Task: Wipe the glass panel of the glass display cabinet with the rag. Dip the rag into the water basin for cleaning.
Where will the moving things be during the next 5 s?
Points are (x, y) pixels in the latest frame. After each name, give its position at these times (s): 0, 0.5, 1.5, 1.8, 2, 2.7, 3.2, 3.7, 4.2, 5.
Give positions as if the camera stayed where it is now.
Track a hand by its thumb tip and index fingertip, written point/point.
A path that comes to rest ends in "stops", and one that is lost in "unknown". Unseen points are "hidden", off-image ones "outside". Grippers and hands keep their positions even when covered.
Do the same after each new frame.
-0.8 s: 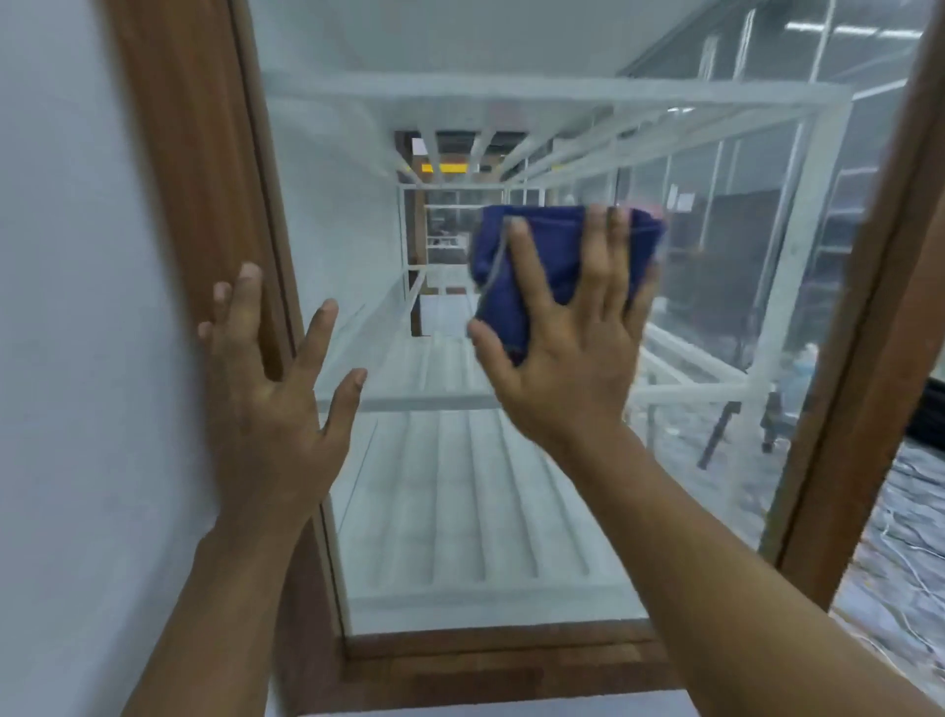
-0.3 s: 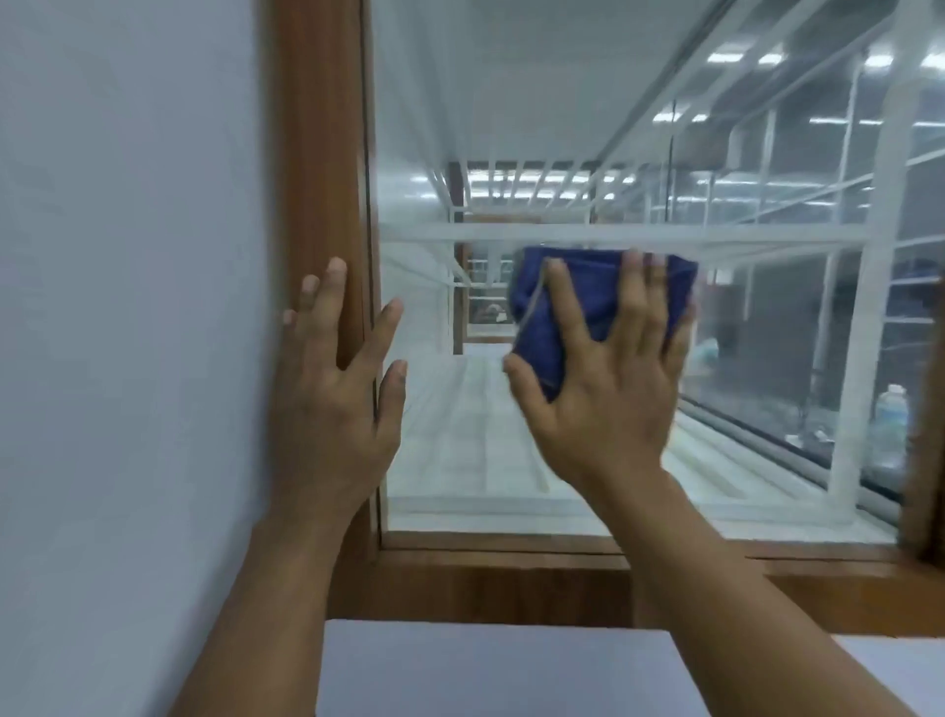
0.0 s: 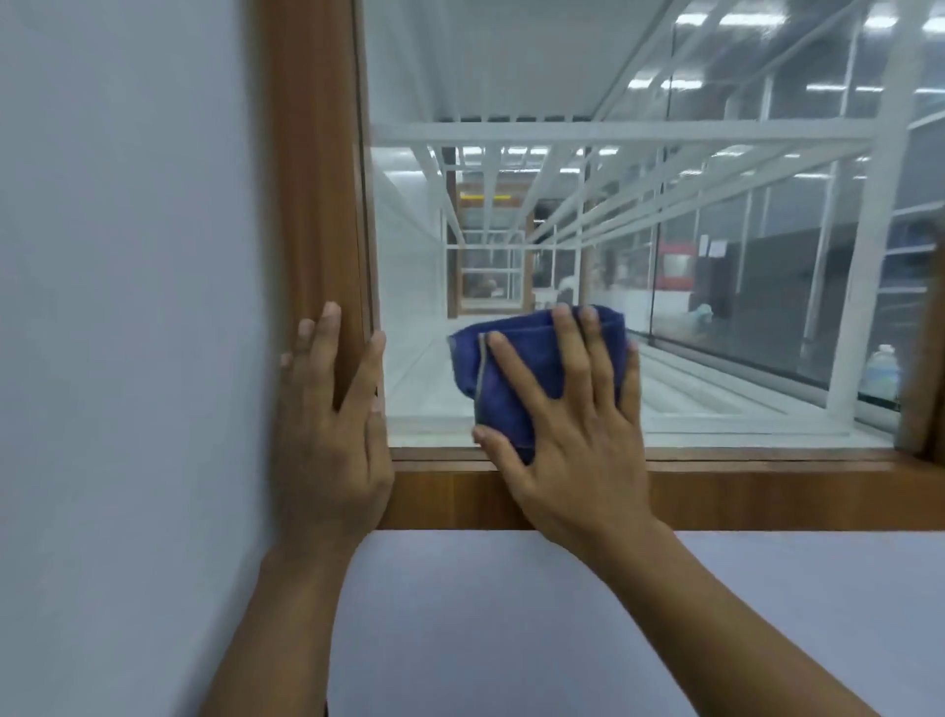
dark blue rag: (534, 370) (682, 376) (887, 57) outside outside outside outside outside (839, 303) (709, 300)
left hand: (361, 389)/(367, 328) (539, 418)/(517, 337) (762, 40)/outside outside outside outside outside (921, 322)/(899, 321) (809, 312)/(794, 312) (698, 301)/(696, 304)
right hand: (483, 417)/(507, 330) (621, 422)/(659, 332) (870, 84)/(876, 11) outside outside outside outside outside (833, 304)/(821, 302) (706, 298)/(701, 299)

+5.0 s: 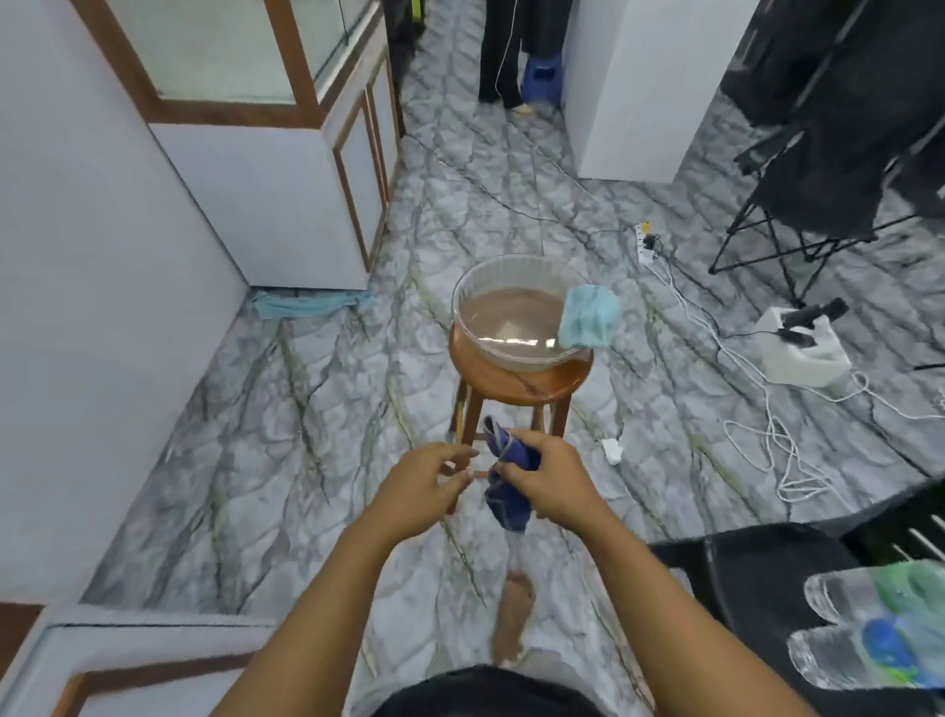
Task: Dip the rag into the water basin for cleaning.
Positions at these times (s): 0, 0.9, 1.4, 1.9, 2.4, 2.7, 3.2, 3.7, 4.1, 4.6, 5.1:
dark blue rag: (508, 476) (513, 325) (518, 316) (513, 315) (505, 314) (503, 325) (512, 344) (514, 341) (515, 351) (508, 355) (506, 354)
left hand: (472, 472)/(479, 453) (510, 309)/(508, 307) (499, 303)/(505, 301) (527, 308)/(517, 294) (482, 303)/(500, 302) (473, 319)/(492, 282) (462, 330)/(475, 302) (464, 310)/(472, 299) (465, 329)/(478, 310) (458, 355)/(478, 345) (460, 355)/(474, 336)
right hand: (502, 469)/(492, 452) (517, 301)/(507, 307) (534, 295)/(527, 277) (519, 297)/(523, 273) (513, 307)/(527, 279) (530, 308)/(521, 270) (579, 341)/(561, 304) (580, 333)/(560, 313) (576, 339)/(552, 318) (538, 356)/(540, 349) (539, 346)/(535, 342)

